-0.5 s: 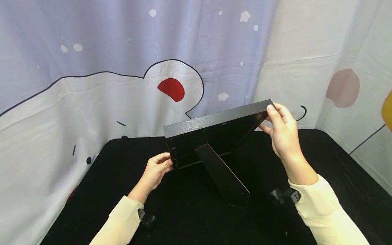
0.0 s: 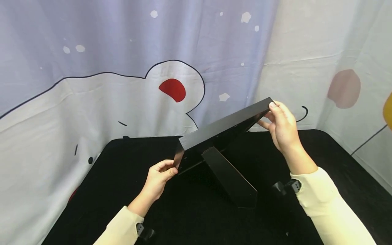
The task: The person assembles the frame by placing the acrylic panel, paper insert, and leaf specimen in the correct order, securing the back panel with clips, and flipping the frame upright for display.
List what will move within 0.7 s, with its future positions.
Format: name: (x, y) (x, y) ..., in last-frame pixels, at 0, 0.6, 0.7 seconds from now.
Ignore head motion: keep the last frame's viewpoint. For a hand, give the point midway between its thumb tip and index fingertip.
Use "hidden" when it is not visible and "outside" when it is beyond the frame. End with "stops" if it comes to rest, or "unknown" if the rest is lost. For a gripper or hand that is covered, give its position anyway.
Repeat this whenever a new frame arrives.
left hand: (176, 166) (185, 175) unknown

